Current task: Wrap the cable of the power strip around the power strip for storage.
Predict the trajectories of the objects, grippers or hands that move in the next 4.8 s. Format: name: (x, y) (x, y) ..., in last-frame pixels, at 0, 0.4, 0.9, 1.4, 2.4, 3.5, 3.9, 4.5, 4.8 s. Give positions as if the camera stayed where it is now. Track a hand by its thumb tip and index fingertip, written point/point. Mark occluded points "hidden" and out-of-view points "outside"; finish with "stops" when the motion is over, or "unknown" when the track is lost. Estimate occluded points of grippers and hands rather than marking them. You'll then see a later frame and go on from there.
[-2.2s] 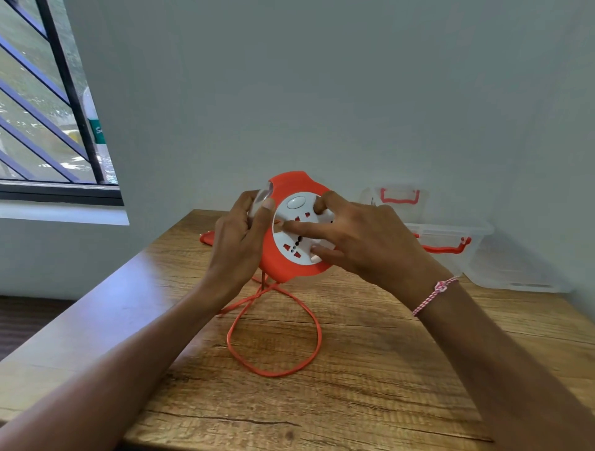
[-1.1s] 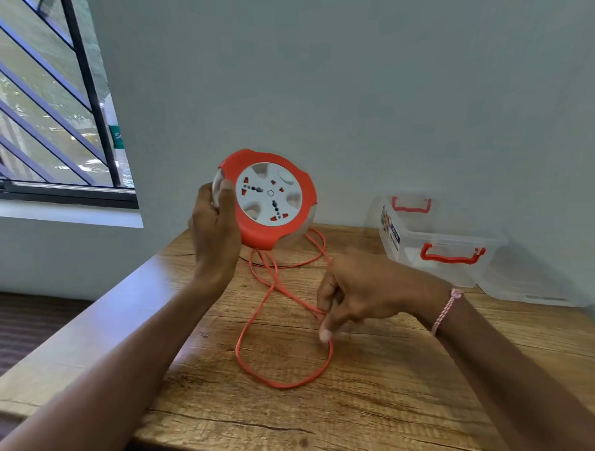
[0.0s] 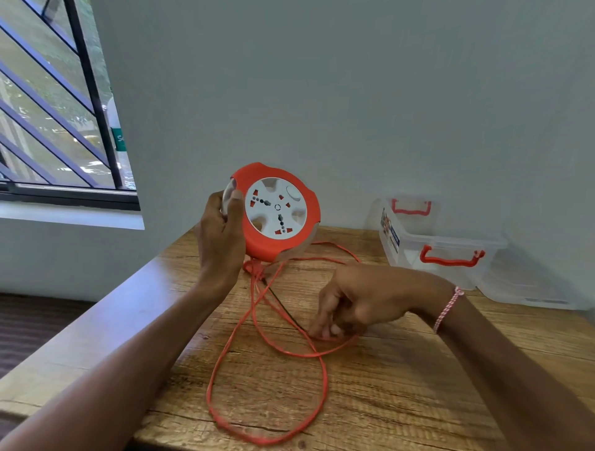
round red and white power strip reel with cable: (275, 210) (285, 216) (308, 239) (312, 244) (314, 238) (316, 242) (318, 241) (318, 238) (322, 235)
left hand: (232, 191)/(242, 196) (247, 195)/(258, 205) (276, 210)/(286, 215) (285, 214)/(289, 217) (285, 210)/(288, 208) (287, 212)/(290, 210) (286, 213)/(290, 212) (288, 209)/(293, 213) (293, 210)/(296, 207)
right hand: (339, 324)/(316, 332) (321, 251)/(319, 242) (338, 252)/(300, 233) (307, 263)/(313, 224) (303, 246)/(323, 217) (295, 250)/(321, 218) (303, 237)/(332, 220) (307, 258)/(314, 215) (312, 219)/(342, 222)

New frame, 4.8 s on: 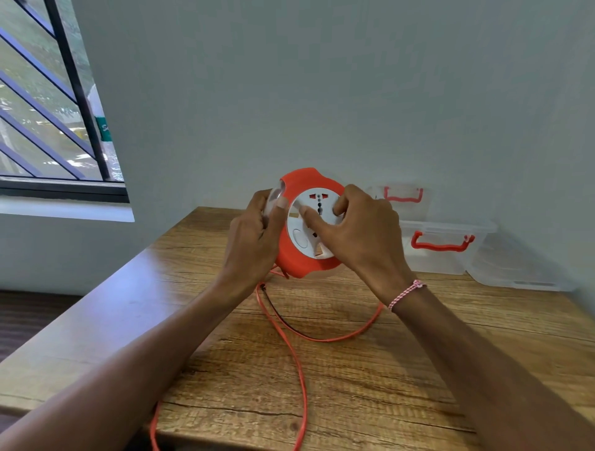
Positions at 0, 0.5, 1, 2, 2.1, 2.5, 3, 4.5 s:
left hand: (283, 197)/(286, 195) (276, 197)/(280, 197) (276, 197)/(280, 193) (276, 199)/(279, 198) (274, 199)/(278, 198) (272, 198)/(278, 201) (269, 198)/(277, 202) (281, 196)/(285, 188)
right hand: (302, 206)/(333, 209) (310, 249)/(296, 207) (295, 220)/(323, 201) (301, 216)/(328, 208) (308, 216)/(329, 203) (315, 223)/(325, 201) (316, 225)/(323, 202) (294, 239)/(316, 202)

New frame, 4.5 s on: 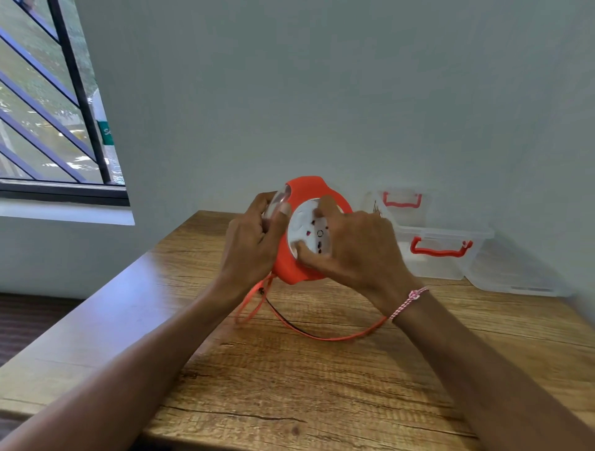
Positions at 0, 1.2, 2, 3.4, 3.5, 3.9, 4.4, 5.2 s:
round red and white power strip reel with cable: (312, 230) (261, 192) (274, 201) (312, 224) (312, 226) (303, 221) (312, 226) (314, 229)
left hand: (283, 201)/(286, 193) (214, 175)/(221, 177) (228, 181)/(235, 181) (281, 198)/(281, 187) (280, 199)/(280, 189) (268, 194)/(272, 190) (281, 198)/(281, 190) (286, 201)/(283, 192)
right hand: (296, 244)/(317, 208) (321, 294)/(325, 285) (335, 246)/(320, 238) (291, 221)/(326, 204) (297, 210)/(329, 212) (310, 243)/(299, 205) (301, 207)/(330, 210) (296, 221)/(327, 210)

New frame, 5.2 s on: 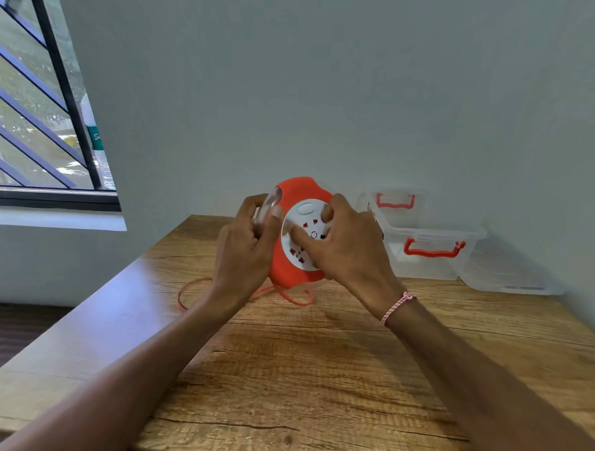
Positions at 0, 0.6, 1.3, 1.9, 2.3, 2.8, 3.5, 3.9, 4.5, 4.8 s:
round red and white power strip reel with cable: (306, 232) (296, 233) (302, 231) (295, 225) (305, 221) (292, 219) (295, 221) (284, 209) (282, 196) (279, 195)
left hand: (277, 205)/(274, 195) (266, 203)/(267, 197) (272, 208)/(265, 194) (263, 199)/(260, 185) (271, 204)/(265, 188) (259, 194)/(262, 185) (262, 199)/(260, 189) (241, 191)/(248, 192) (242, 196)/(247, 201) (247, 200)/(248, 205)
right hand: (288, 225)/(319, 213) (302, 253)/(284, 213) (295, 211)/(316, 221) (294, 249)/(293, 204) (304, 200)/(319, 216) (293, 246)/(291, 198) (300, 215)/(321, 207) (314, 205)/(328, 209) (361, 201)/(369, 192) (351, 204)/(352, 200)

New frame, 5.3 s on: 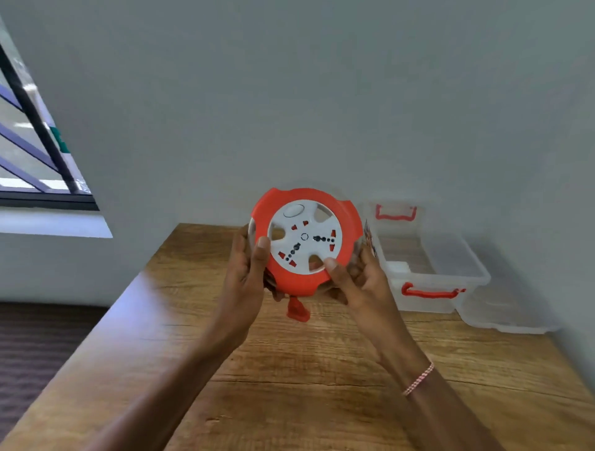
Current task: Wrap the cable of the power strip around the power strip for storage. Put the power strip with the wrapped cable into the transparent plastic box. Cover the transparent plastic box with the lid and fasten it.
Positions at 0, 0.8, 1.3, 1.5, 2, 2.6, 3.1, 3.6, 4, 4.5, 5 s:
round red and white power strip reel with cable: (305, 239) (431, 171) (457, 193) (419, 177) (307, 221) (295, 283) (300, 274) stops
transparent plastic box with red latches: (420, 260) (420, 260) (404, 264) (360, 261) (310, 263) (306, 271) stops
transparent plastic lid: (500, 299) (500, 299) (500, 299) (500, 299) (500, 299) (500, 299) (500, 299) (500, 299) (469, 285) (466, 272) (366, 221)
left hand: (267, 235)/(273, 226) (355, 179)/(368, 191) (357, 229)/(354, 230) (325, 246)/(324, 248) (289, 280)/(290, 301) (283, 296)/(280, 322) (186, 241)/(192, 263) (482, 288)/(458, 285) (461, 349)/(435, 295) (481, 221)/(433, 233) (296, 140)/(322, 152)
right hand: (326, 259)/(339, 230) (445, 201)/(446, 201) (467, 220)/(472, 219) (432, 199)/(436, 198) (328, 230)/(329, 216) (321, 289)/(328, 274) (385, 232)/(380, 234) (532, 334)/(533, 334) (524, 326)/(520, 331) (519, 317)/(535, 312) (455, 217)/(454, 197)

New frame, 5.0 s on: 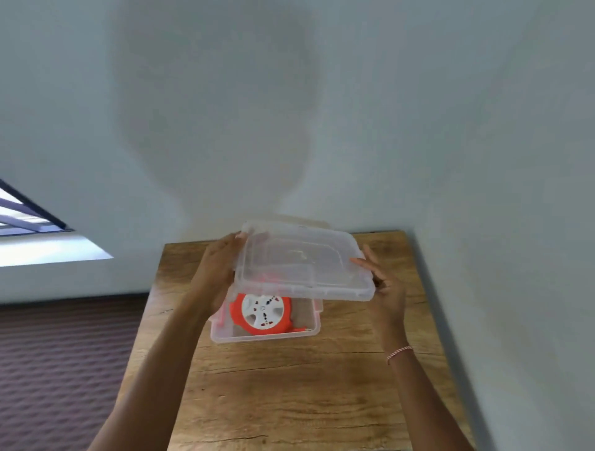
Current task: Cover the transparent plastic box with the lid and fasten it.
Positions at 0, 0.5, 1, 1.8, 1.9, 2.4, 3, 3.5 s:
transparent plastic box with red latches: (266, 310) (266, 310) (266, 310) (266, 310) (266, 310) (266, 310) (260, 306) (267, 278)
transparent plastic lid: (303, 262) (269, 299) (270, 301) (271, 301) (270, 302) (269, 302) (266, 301) (270, 274)
left hand: (236, 236)/(258, 241) (207, 282)/(219, 287) (212, 288)/(217, 284) (217, 292)/(230, 311) (217, 293)/(230, 309) (219, 303)/(217, 298) (228, 321)/(212, 299) (266, 348)/(248, 305)
right hand: (354, 276)/(354, 260) (314, 291)/(315, 272) (313, 295)/(314, 276) (313, 299)/(318, 294) (312, 300)/(314, 298) (313, 296)/(313, 291) (294, 320)/(308, 294) (282, 343)/(289, 304)

